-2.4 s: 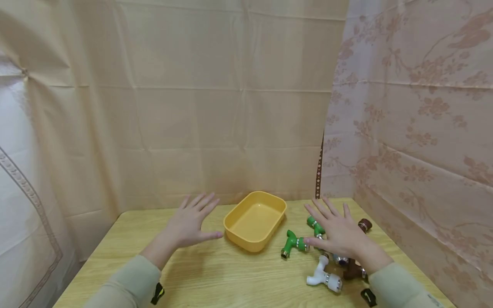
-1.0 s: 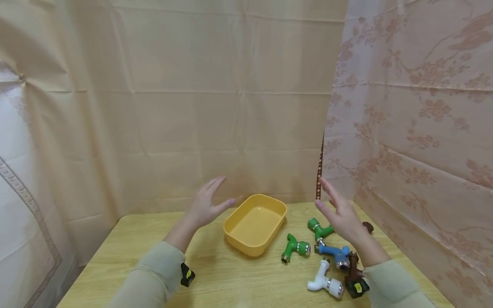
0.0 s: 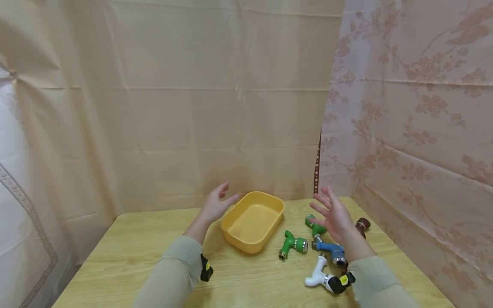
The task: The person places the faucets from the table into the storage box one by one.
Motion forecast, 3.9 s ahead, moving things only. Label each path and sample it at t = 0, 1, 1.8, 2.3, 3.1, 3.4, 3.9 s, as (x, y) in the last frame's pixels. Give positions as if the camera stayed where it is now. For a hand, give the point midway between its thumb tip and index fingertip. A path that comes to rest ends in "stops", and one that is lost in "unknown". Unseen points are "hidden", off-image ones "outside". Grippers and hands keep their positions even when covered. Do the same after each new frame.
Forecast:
yellow plastic storage box: (253, 222) (253, 222) (254, 223) (254, 224) (253, 229) (251, 231) (248, 237)
left hand: (234, 189) (234, 206) (232, 209) (232, 213) (231, 221) (229, 222) (225, 230)
right hand: (326, 187) (319, 199) (314, 202) (313, 200) (309, 203) (308, 205) (304, 209)

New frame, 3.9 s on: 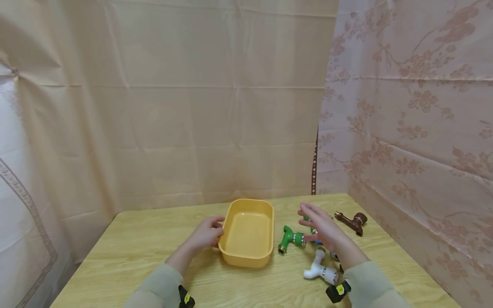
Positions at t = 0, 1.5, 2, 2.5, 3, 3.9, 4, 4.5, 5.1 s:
yellow plastic storage box: (247, 233) (245, 256) (246, 261) stops
left hand: (225, 226) (219, 251) (218, 255) (218, 250) stops
right hand: (302, 205) (294, 222) (295, 223) (298, 214) (294, 207) (289, 222) (290, 224) (290, 231) (290, 238)

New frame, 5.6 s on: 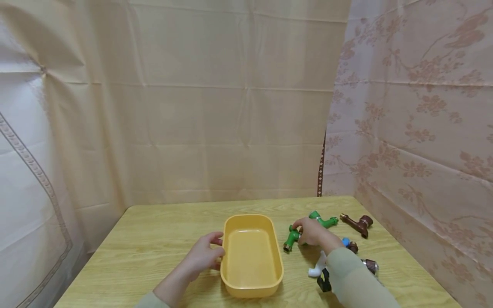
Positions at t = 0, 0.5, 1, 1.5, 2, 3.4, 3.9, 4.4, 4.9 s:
green faucet: (294, 236) (294, 236) (294, 229) (293, 217) (287, 209) (260, 218) (255, 224) (252, 230) (251, 238)
right hand: (297, 236) (297, 236) (296, 229) (294, 217) (289, 209) (262, 217) (256, 224) (254, 229) (253, 231)

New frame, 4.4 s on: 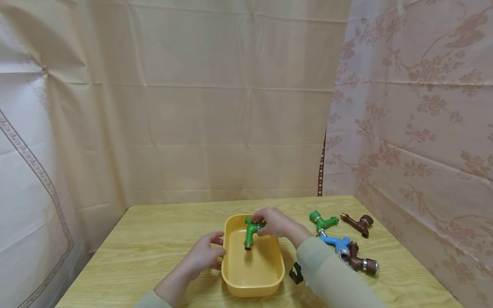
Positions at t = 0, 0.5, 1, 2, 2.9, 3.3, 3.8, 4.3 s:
green faucet: (253, 229) (251, 237) stops
right hand: (255, 229) (254, 230) (257, 224) (277, 214) (293, 225) (301, 234) (310, 242) (315, 250)

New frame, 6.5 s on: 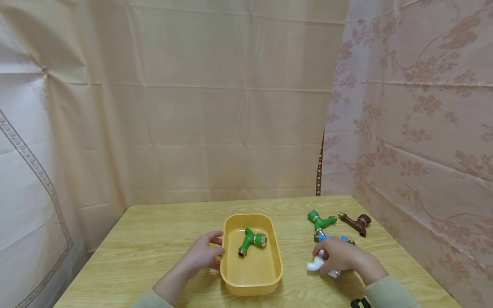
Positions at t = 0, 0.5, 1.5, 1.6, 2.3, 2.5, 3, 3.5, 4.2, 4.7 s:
white faucet: (319, 263) (315, 253) (299, 235) (296, 233) (281, 226) (277, 224) (267, 222) (257, 225) (253, 232) (251, 240)
right hand: (318, 265) (312, 255) (296, 236) (294, 234) (279, 226) (275, 225) (265, 223) (255, 226) (251, 234) (253, 231)

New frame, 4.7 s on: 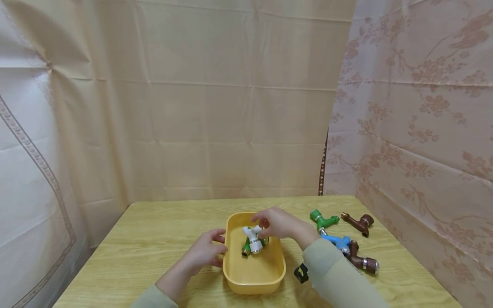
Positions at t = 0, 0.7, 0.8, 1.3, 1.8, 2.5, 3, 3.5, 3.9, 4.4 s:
right hand: (255, 229) (266, 220) (268, 219) (282, 213) (297, 209) (317, 213) (324, 223) (331, 231) (334, 237) (333, 241)

